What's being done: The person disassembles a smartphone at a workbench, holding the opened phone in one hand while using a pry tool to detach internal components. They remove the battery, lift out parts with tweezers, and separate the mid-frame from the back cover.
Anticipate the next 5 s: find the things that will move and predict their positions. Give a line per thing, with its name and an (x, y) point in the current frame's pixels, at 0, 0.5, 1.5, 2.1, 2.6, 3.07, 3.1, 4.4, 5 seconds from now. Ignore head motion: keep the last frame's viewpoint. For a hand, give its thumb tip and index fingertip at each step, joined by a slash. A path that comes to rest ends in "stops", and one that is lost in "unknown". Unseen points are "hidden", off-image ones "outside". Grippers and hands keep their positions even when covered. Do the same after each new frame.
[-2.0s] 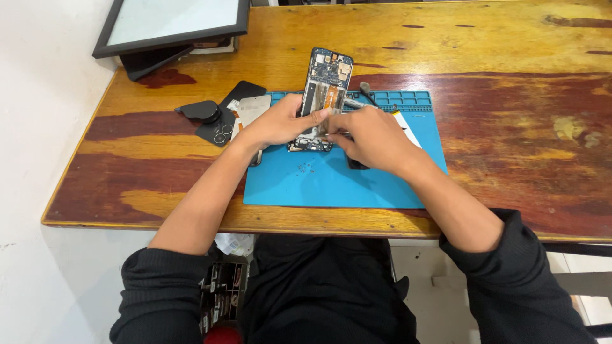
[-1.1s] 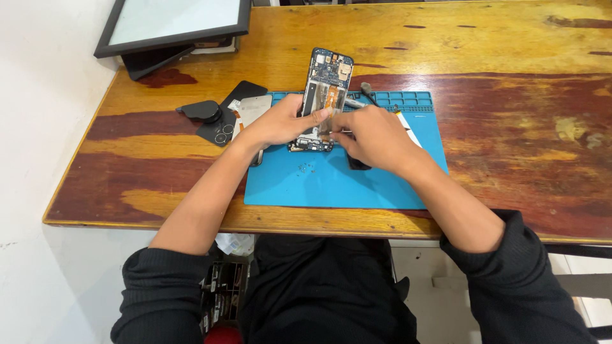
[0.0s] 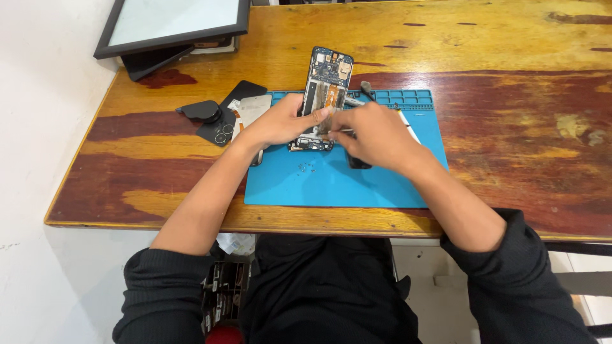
opened smartphone mid-frame with circuit board: (324, 97) (324, 97) (326, 97) (322, 88) (322, 85) (310, 77) (310, 77) (316, 83) (315, 79)
metal tweezers: hidden (354, 120) (352, 113) (331, 116) (334, 124) hidden hidden hidden (349, 109)
left hand: (328, 113)/(332, 114) (328, 114)/(334, 113) (329, 108)/(331, 117) (313, 82)/(329, 98) (319, 82)/(333, 90) (322, 83)/(327, 82) (321, 82)/(326, 81) (315, 105)/(332, 78) (318, 81)/(335, 75)
right hand: (334, 135)/(337, 132) (344, 122)/(347, 118) (341, 117)/(350, 113) (328, 121)/(333, 115) (325, 125)/(327, 121) (336, 102)/(353, 114) (336, 101)/(356, 115) (322, 143)/(318, 122) (342, 111)/(341, 106)

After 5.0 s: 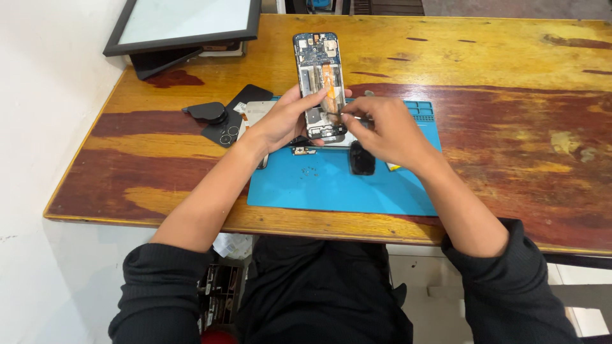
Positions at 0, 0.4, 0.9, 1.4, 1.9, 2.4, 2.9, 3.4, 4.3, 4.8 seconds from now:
opened smartphone mid-frame with circuit board: (320, 86) (325, 86) (321, 88) (327, 91) (331, 93) (329, 92) (322, 79) (248, 39) (189, 36) (255, 47)
display panel with orange flex cable: (252, 122) (252, 122) (252, 122) (252, 122) (252, 122) (252, 122) (252, 122) (252, 122) (263, 131) (319, 87)
metal tweezers: (352, 117) (356, 124) (351, 125) (357, 124) (346, 135) (343, 135) (338, 136) (333, 136) (271, 98) (324, 77)
left hand: (323, 88)/(339, 83) (303, 72)/(348, 98) (294, 73)/(345, 100) (297, 75)/(348, 106) (297, 78)/(352, 107) (292, 79)/(351, 107) (297, 70)/(339, 87) (219, 40)/(264, 19) (151, 29)/(201, 11) (238, 28)/(258, 7)
right hand: (345, 118)/(344, 113) (343, 123)/(346, 117) (338, 125)/(337, 120) (344, 124)/(345, 127) (329, 136)/(333, 132) (329, 138)/(332, 136) (331, 138)/(324, 111) (321, 145)/(322, 121) (259, 107)/(274, 106) (345, 53)/(324, 69)

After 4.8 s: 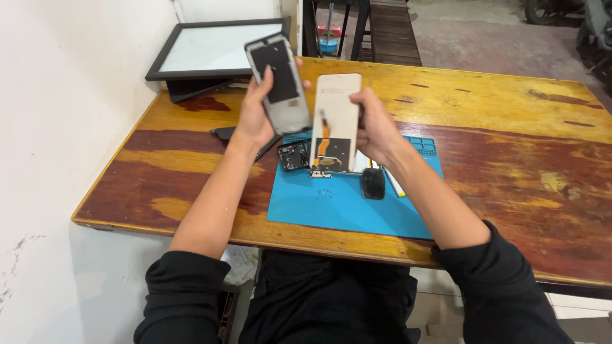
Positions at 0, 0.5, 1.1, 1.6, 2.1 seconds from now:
opened smartphone mid-frame with circuit board: (279, 85) (313, 114) (313, 112) stops
display panel with orange flex cable: (336, 122) (365, 120) (356, 130) (353, 129) (345, 130)
metal tweezers: (336, 114) (409, 94) (377, 116) (366, 120) (357, 122)
left hand: (268, 68)/(285, 53) (305, 88)/(321, 87) (299, 88)/(323, 88) (297, 87)/(325, 88) (287, 83)/(321, 81)
right hand: (357, 95)/(337, 108) (386, 88)/(358, 90) (347, 118)/(362, 90) (346, 115)/(363, 93) (338, 121)/(354, 98)

